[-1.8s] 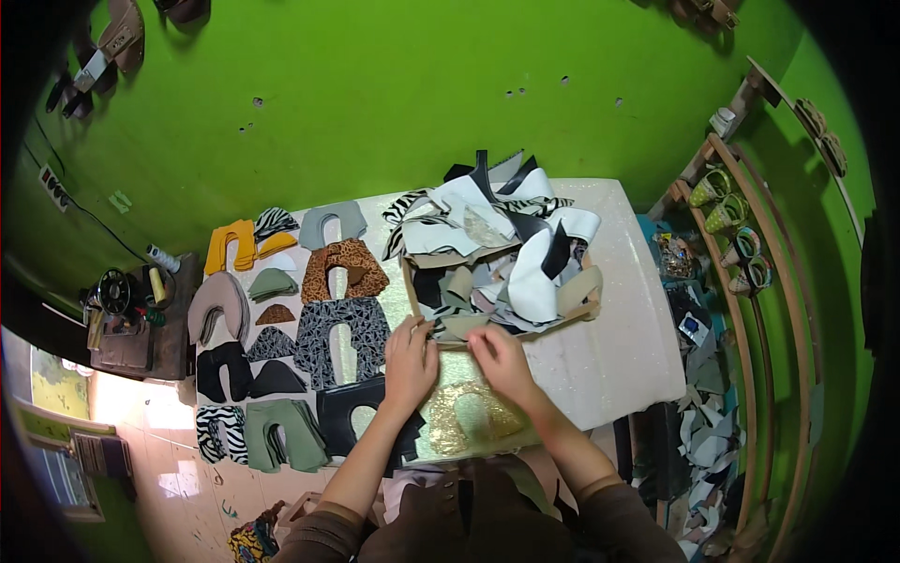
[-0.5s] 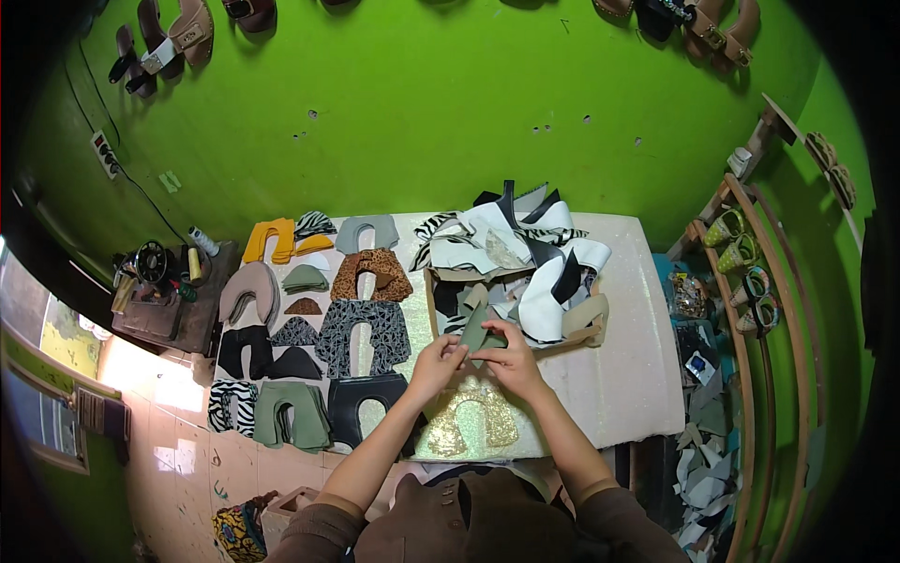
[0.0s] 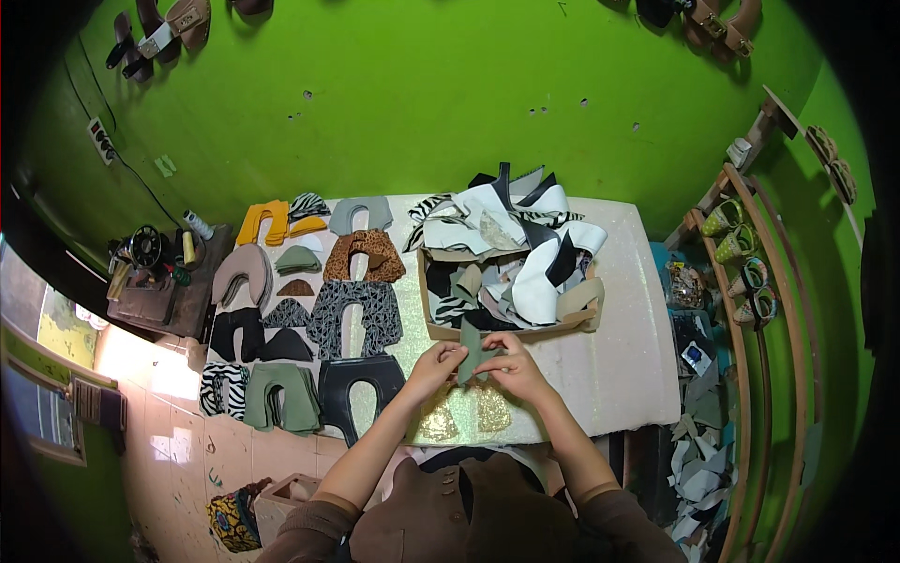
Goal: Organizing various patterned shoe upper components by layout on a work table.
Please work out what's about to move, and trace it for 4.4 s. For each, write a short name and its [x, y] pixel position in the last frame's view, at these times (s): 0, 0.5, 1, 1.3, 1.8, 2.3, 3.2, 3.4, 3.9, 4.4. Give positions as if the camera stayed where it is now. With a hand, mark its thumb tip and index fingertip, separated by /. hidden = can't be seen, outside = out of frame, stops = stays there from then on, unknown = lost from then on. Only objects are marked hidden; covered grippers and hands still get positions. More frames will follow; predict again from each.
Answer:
small green leather toe pieces: [472, 353] [453, 379] [444, 386] [426, 387] [396, 379] [334, 358] [296, 259] stops
left hand: [462, 349]/[463, 351] [456, 387]/[458, 397] [432, 382]/[442, 380] [405, 383]/[423, 380] [383, 374]/[402, 367] [327, 352]/[343, 350] [291, 267]/[287, 259] [293, 270]/[294, 260] [297, 276]/[300, 265] [399, 284]/[401, 274]
right hand: [492, 372]/[477, 369] [485, 376]/[488, 364] [466, 381]/[462, 370] [458, 378]/[462, 375] [409, 379]/[416, 376] [350, 364]/[356, 357] [316, 267]/[310, 257] [318, 271]/[313, 259] [318, 277]/[309, 262] [413, 291]/[408, 275]

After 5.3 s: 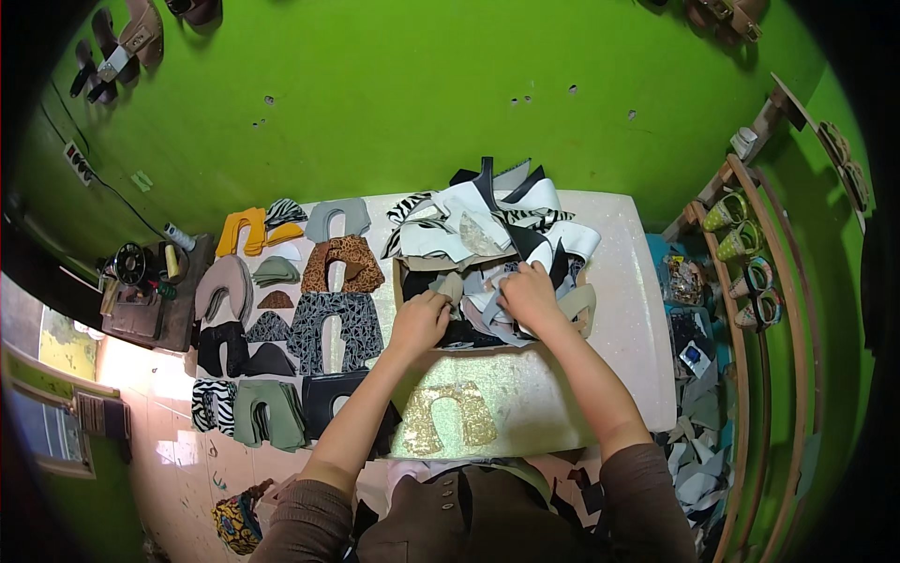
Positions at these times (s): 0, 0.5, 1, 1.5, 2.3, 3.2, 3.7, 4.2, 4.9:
dusty pink U-shaped shoe uppers: hidden [477, 315] [466, 252] [463, 249] [485, 306] [474, 321] [476, 314] [493, 305] [479, 292]
left hand: [447, 308]/[446, 303] [453, 305]/[449, 294] [463, 268]/[454, 238] [422, 236]/[427, 229] [449, 300]/[443, 283] [447, 324]/[441, 303] [444, 301]/[452, 304] [424, 297]/[438, 300] [431, 306]/[447, 304]
right hand: [499, 300]/[505, 291] [483, 296]/[483, 286] [486, 245]/[485, 233] [497, 245]/[495, 233] [488, 281]/[482, 274] [487, 321]/[498, 305] [501, 311]/[488, 298] [535, 299]/[513, 271] [516, 287]/[495, 259]

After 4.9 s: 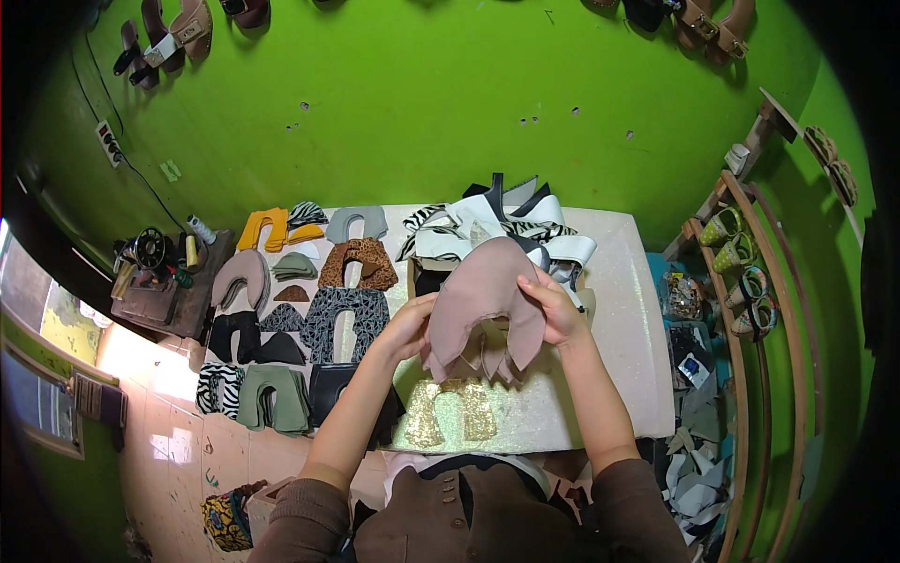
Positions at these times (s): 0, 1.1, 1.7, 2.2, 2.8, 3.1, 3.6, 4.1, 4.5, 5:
dusty pink U-shaped shoe uppers: [488, 286] [482, 276] [465, 264] [453, 277] [337, 314] [263, 297] [244, 268] [253, 267] [244, 269] [244, 269]
left hand: [443, 298]/[458, 298] [456, 287]/[465, 278] [436, 289]/[456, 285] [427, 312]/[441, 303] [314, 344]/[328, 332] [243, 317]/[254, 311] [232, 274]/[232, 264] [254, 292]/[250, 273] [260, 305]/[259, 290] [391, 308]/[394, 294]
right hand: [521, 279]/[503, 256] [510, 299]/[491, 298] [503, 279]/[504, 249] [489, 307]/[484, 270] [371, 338]/[365, 311] [289, 309]/[284, 300] [267, 272]/[274, 265] [260, 297]/[263, 274] [272, 313]/[272, 298] [397, 312]/[397, 305]

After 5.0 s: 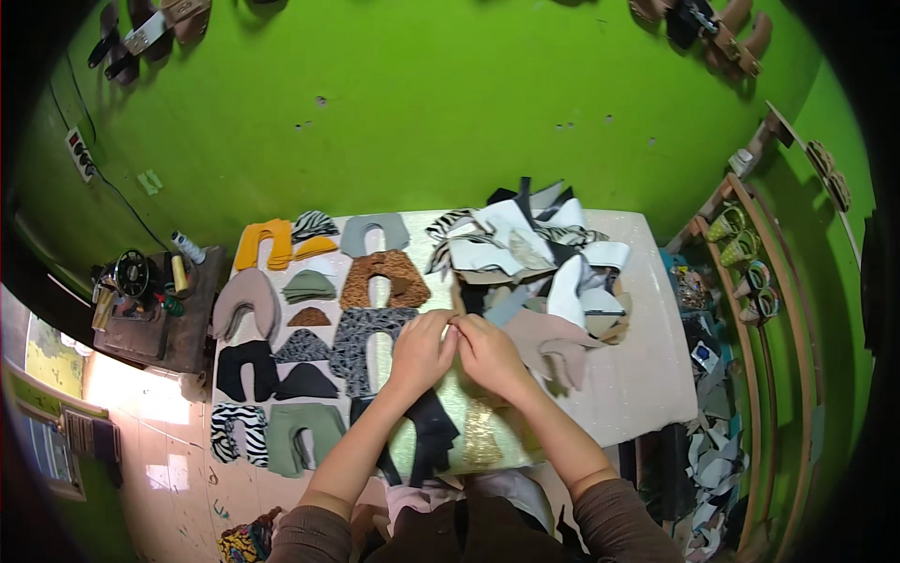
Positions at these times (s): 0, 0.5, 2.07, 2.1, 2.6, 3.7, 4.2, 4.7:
dusty pink U-shaped shoe uppers: [551, 335] [533, 330] [481, 321] [484, 321] [493, 325] [527, 354] [529, 349] [536, 350]
white shoe upper piece: hidden hidden [516, 310] [519, 309] [579, 262] [571, 291] stops
left hand: [451, 330]/[452, 315] [506, 358]/[507, 338] [473, 316]/[488, 312] [477, 317]/[490, 312] [487, 323]/[503, 320] [509, 328]/[524, 341] [518, 333]/[520, 345] [511, 326]/[528, 337]
right hand: [460, 334]/[456, 326] [539, 343]/[529, 330] [532, 329]/[533, 342] [533, 326]/[534, 342] [594, 276]/[579, 287] [554, 359]/[538, 333] [557, 320]/[553, 299] [569, 311]/[565, 305]

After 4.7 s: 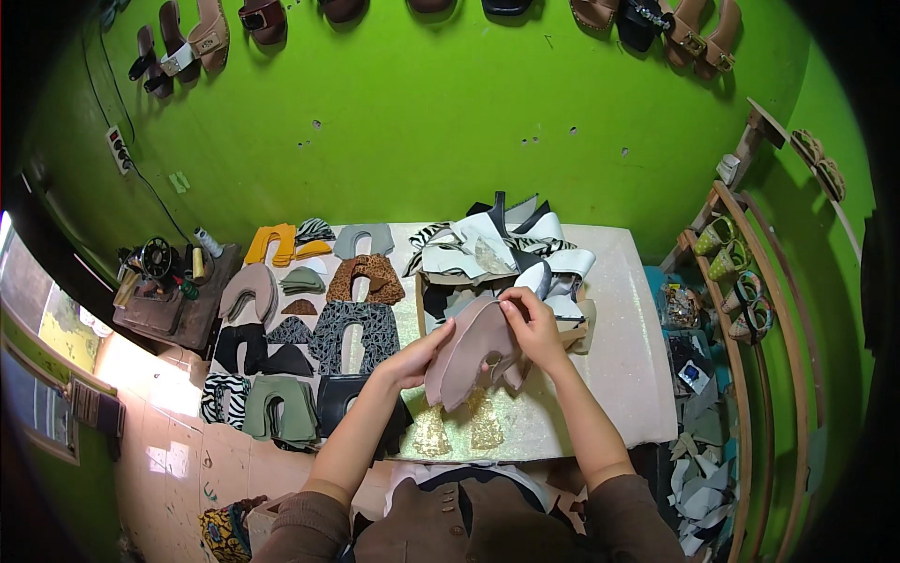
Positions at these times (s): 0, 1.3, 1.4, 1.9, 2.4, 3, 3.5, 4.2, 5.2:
dusty pink U-shaped shoe uppers: [474, 342] [302, 297] [293, 295] [254, 280] stops
dusty pink U-shaped shoe uppers: [498, 340] [498, 340] [498, 340] [498, 340] [498, 340] [498, 340] [475, 339] [470, 356] [459, 363]
left hand: [450, 317]/[474, 333] [278, 317]/[300, 313] [268, 318]/[285, 313] [238, 295]/[243, 291] [249, 313]/[246, 296] [352, 342]/[359, 330] [444, 361]/[442, 370] [448, 406]/[451, 399] [456, 377]/[457, 361]
right hand: [505, 305]/[502, 301] [332, 328]/[331, 304] [319, 323]/[319, 300] [275, 300]/[277, 282] [290, 321]/[292, 306] [366, 338]/[367, 329] [478, 339]/[483, 329] [495, 345]/[510, 326] [470, 359]/[461, 346]

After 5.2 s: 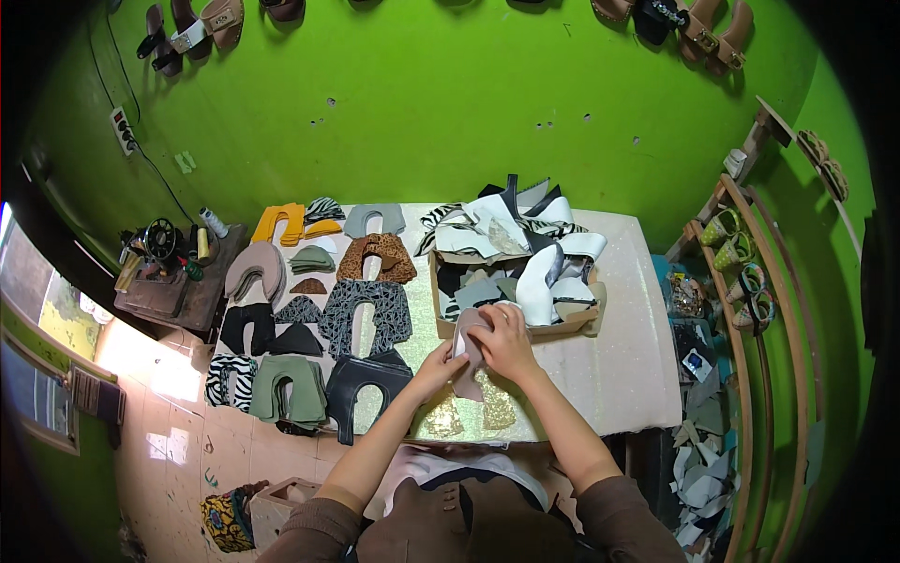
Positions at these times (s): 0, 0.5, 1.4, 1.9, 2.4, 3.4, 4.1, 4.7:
dusty pink U-shaped shoe uppers: [471, 342] [467, 356] [448, 288] [471, 312] [480, 321] [372, 298] [263, 265] [265, 264]
left hand: [468, 356]/[468, 341] [456, 345]/[465, 342] [411, 286]/[426, 288] [424, 287]/[442, 289] [444, 300]/[462, 305] [345, 313]/[354, 300] [242, 284]/[248, 279] [261, 300]/[256, 278]
right hand: [482, 338]/[474, 325] [472, 336]/[474, 325] [538, 332]/[540, 325] [517, 317]/[518, 308] [500, 293]/[499, 284] [404, 314]/[402, 305] [284, 280]/[281, 275] [275, 307]/[280, 287]

